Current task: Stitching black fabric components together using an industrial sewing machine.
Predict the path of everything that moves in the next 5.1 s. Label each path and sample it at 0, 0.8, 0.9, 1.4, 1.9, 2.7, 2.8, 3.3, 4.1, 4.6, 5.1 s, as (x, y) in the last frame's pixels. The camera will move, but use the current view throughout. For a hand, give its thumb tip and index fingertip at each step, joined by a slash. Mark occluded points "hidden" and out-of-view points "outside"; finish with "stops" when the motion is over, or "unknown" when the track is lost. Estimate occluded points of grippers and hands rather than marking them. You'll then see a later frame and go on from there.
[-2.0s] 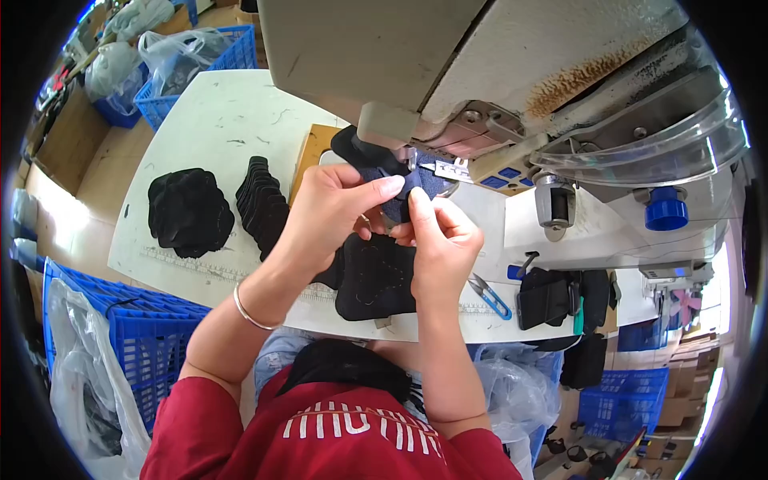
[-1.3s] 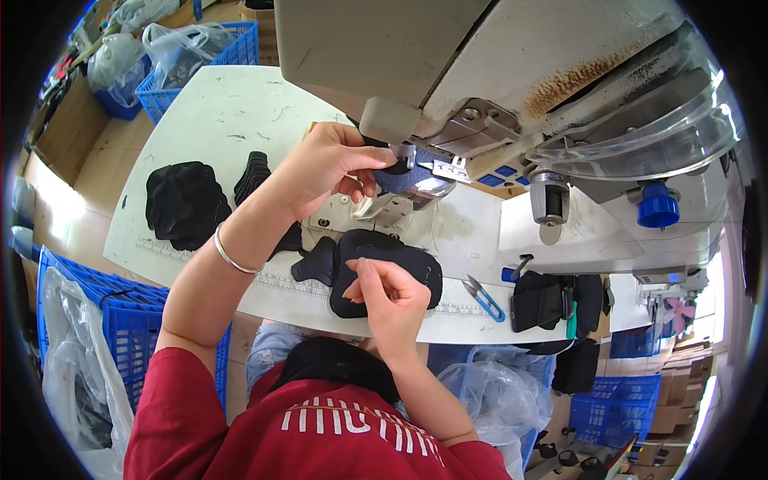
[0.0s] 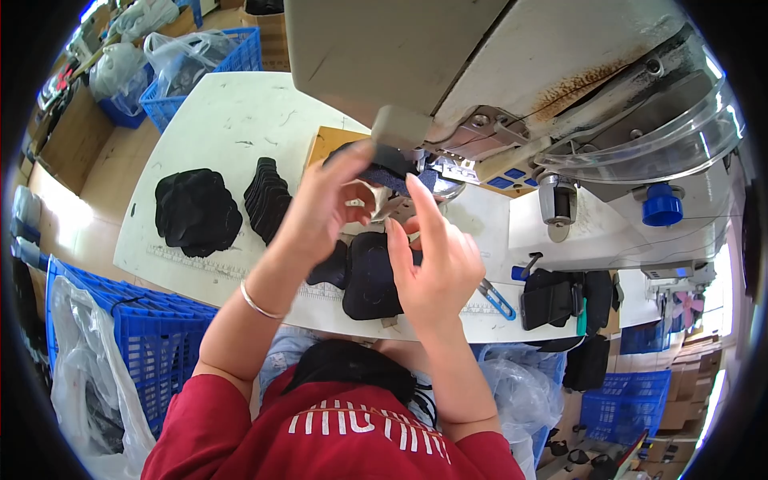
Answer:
black fabric panel with stitched patch: (379, 167) (372, 170) (372, 170) (370, 175) (366, 185) (376, 199) (375, 199) (379, 198) (373, 174) (375, 157) (363, 154)
left hand: (371, 151)/(379, 162) (356, 157)/(365, 164) (357, 160)/(365, 166) (360, 175)/(372, 177) (365, 190)/(377, 187) (393, 218)/(398, 216) (393, 218)/(398, 216) (398, 224)/(404, 225) (398, 193)/(402, 198) (397, 172)/(398, 178) (397, 166)/(401, 174)
right hand: (400, 223)/(415, 191) (406, 226)/(416, 183) (409, 225)/(418, 182) (411, 221)/(425, 181) (430, 221)/(436, 184) (425, 229)/(414, 246) (425, 231)/(414, 251) (430, 226)/(420, 246) (427, 199)/(415, 217) (410, 225)/(399, 236) (405, 264)/(394, 272)

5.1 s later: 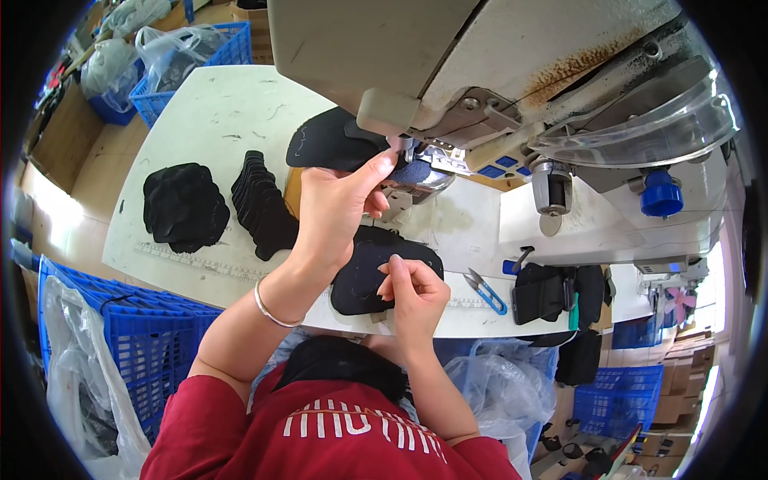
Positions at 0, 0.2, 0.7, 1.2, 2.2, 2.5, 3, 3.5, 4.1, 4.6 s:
black fabric panel with stitched patch: (350, 146) (348, 148) (335, 161) (351, 184) (369, 195) (375, 201) (395, 200) (395, 190) (392, 195) (391, 184)
left hand: (385, 159)/(389, 167) (387, 161)/(390, 164) (378, 172)/(381, 174) (356, 168)/(359, 166) (367, 196)/(377, 187) (383, 208)/(392, 200) (411, 210)/(419, 206) (411, 201)/(418, 196) (395, 175)/(400, 174) (387, 167)/(391, 146)
right hand: (393, 259)/(383, 267) (390, 260)/(380, 268) (391, 260)/(383, 265) (396, 209)/(408, 176) (408, 220)/(414, 193) (432, 215)/(431, 192) (485, 183)/(467, 187) (454, 197)/(453, 182) (459, 208)/(470, 182) (432, 216)/(433, 196)

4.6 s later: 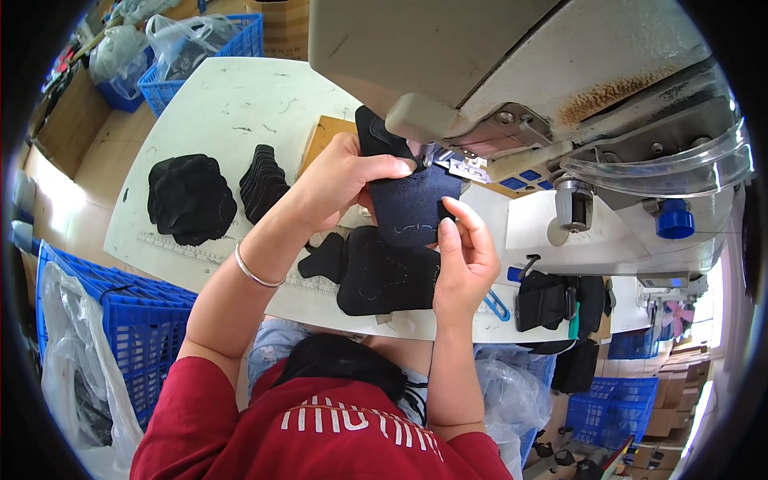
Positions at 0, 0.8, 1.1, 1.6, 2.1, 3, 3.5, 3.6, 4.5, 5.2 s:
black fabric panel with stitched patch: (406, 186) (399, 179) (399, 179) (404, 174) (405, 173) (321, 163) (190, 198) stops
black fabric panel with chalk marks: (389, 274) (389, 274) (389, 274) (389, 274) (389, 274) (389, 274) (398, 270) (396, 269) (401, 271) (430, 268)
small black contoured fabric patch: (323, 260) (323, 260) (323, 260) (323, 260) (323, 260) (323, 260) (328, 258) (328, 256) (352, 268) (399, 276)
left hand: (403, 169)/(407, 147) (409, 175)/(403, 175) (385, 162)/(382, 175) (385, 163)/(386, 171) (387, 167)/(389, 177) (276, 156)/(279, 154) (323, 273)/(314, 252) (324, 269)/(313, 256) (356, 280)/(357, 273) (396, 271)/(391, 272)
right hand: (445, 221)/(447, 200) (466, 204)/(463, 186) (469, 204)/(468, 188) (462, 204)/(456, 190) (459, 205)/(458, 186) (453, 265)/(466, 242) (449, 277)/(462, 265) (450, 277)/(466, 264) (457, 272)/(469, 261) (439, 287)/(432, 278)

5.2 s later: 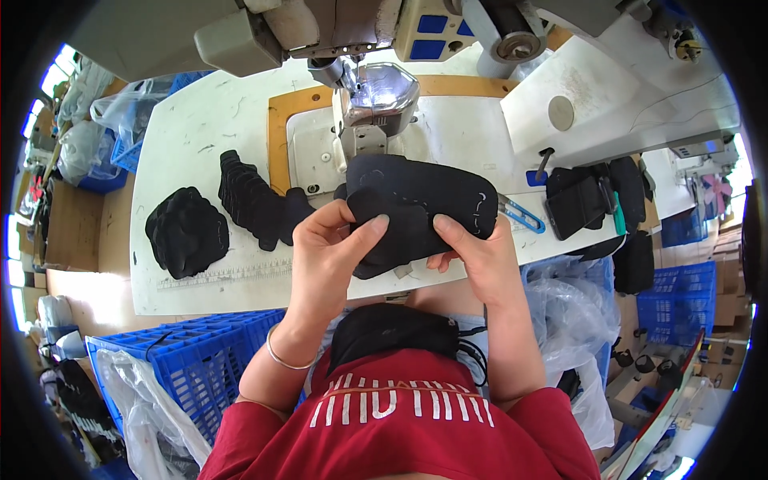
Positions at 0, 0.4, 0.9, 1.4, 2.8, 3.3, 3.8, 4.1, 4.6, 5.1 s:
black fabric panel with chalk marks: (422, 202) (416, 202) (415, 203) (407, 206) (348, 120) (347, 120) (356, 116) (351, 119) (343, 111) (330, 123)
small black contoured fabric patch: (389, 222) (383, 218) (382, 216) (375, 213) (334, 127) (331, 127) (328, 128) (328, 127) (323, 111) (336, 127)
left hand: (384, 218)/(379, 221) (381, 216)/(369, 224) (380, 215)/(366, 229) (372, 212)/(357, 194) (338, 102)/(346, 99) (336, 102)/(345, 97) (340, 99)/(348, 93) (339, 98)/(348, 92) (337, 100)/(340, 89) (340, 115)/(347, 113)
right hand: (439, 219)/(431, 212) (435, 222)/(427, 225) (431, 225)/(427, 216) (421, 221)/(420, 206) (394, 111)/(389, 91) (394, 110)/(389, 89) (407, 112)/(419, 79) (424, 125)/(445, 90) (355, 147)/(359, 132) (392, 141)/(390, 124)

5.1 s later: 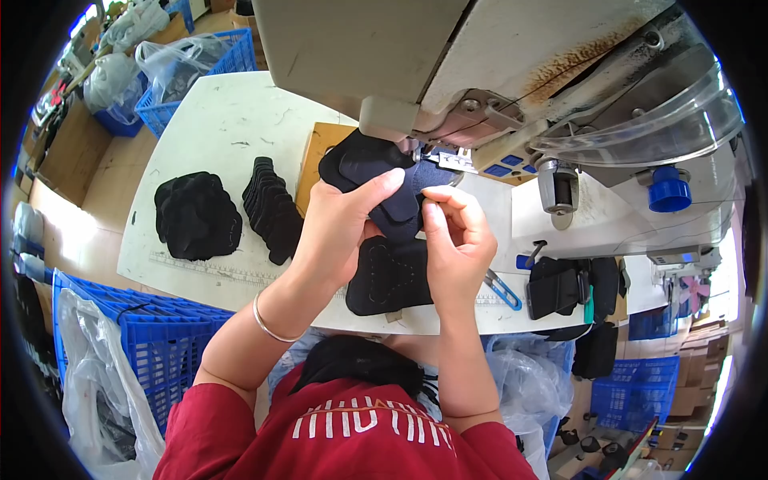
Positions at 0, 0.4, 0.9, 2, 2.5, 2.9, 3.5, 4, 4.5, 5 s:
black fabric panel with chalk marks: (386, 178) (386, 183) (392, 187) (390, 172) (401, 167) (405, 167) (391, 158) (386, 155) (371, 159) (371, 160)
small black contoured fabric patch: (382, 178) (382, 183) (391, 187) (390, 174) (392, 167) (400, 159) (386, 147) (377, 142) (367, 151) (372, 152)
left hand: (397, 173)/(399, 172) (401, 179)/(404, 185) (386, 182)/(388, 189) (412, 191)/(409, 217) (397, 165)/(388, 186) (396, 153)/(395, 164) (393, 155)/(392, 167) (394, 153)/(395, 170) (400, 169)/(400, 169) (342, 123)/(367, 140)
right hand: (428, 207)/(430, 193) (426, 218)/(425, 213) (422, 220)/(416, 236) (428, 197)/(425, 216) (406, 191)/(402, 216) (375, 239)/(366, 245) (369, 270)/(360, 273) (376, 275)/(368, 279) (380, 267)/(373, 274) (409, 213)/(414, 174)

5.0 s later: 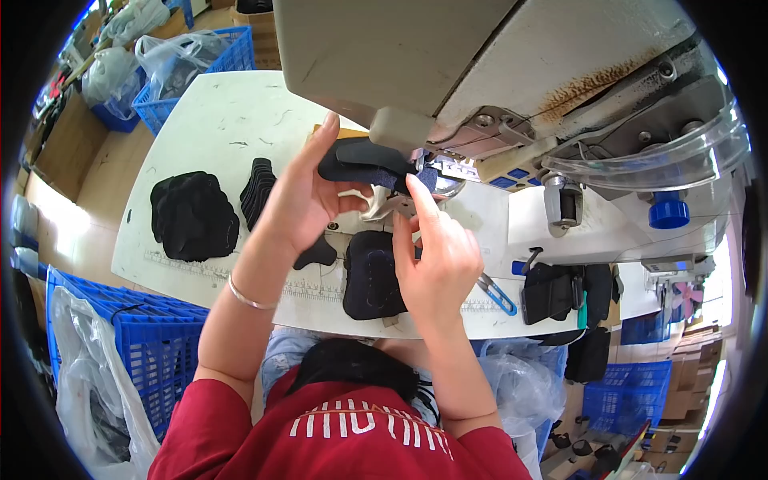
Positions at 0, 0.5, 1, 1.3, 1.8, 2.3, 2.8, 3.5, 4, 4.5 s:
black fabric panel with chalk marks: (372, 164) (370, 168) (371, 172) (364, 174) (362, 194) (365, 202) (363, 201) (361, 198) (363, 198) (374, 197)
small black contoured fabric patch: (373, 156) (382, 157) (383, 163) (380, 159) (379, 186) (384, 198) (385, 196) stops
left hand: (344, 126)/(368, 144) (359, 159)/(362, 170) (358, 162)/(365, 171) (361, 172)/(370, 178) (385, 204)/(387, 185) (392, 211)/(390, 187) (398, 211)/(393, 191) (398, 213)/(391, 195) (396, 211)/(392, 189) (396, 206)/(394, 187)
right hand: (408, 218)/(414, 179) (415, 222)/(419, 182) (419, 219)/(420, 181) (425, 217)/(429, 177) (454, 218)/(453, 189) (699, 267)/(692, 252) (713, 246)/(710, 240) (708, 254)/(716, 242) (694, 274)/(695, 270) (431, 244)/(423, 242)

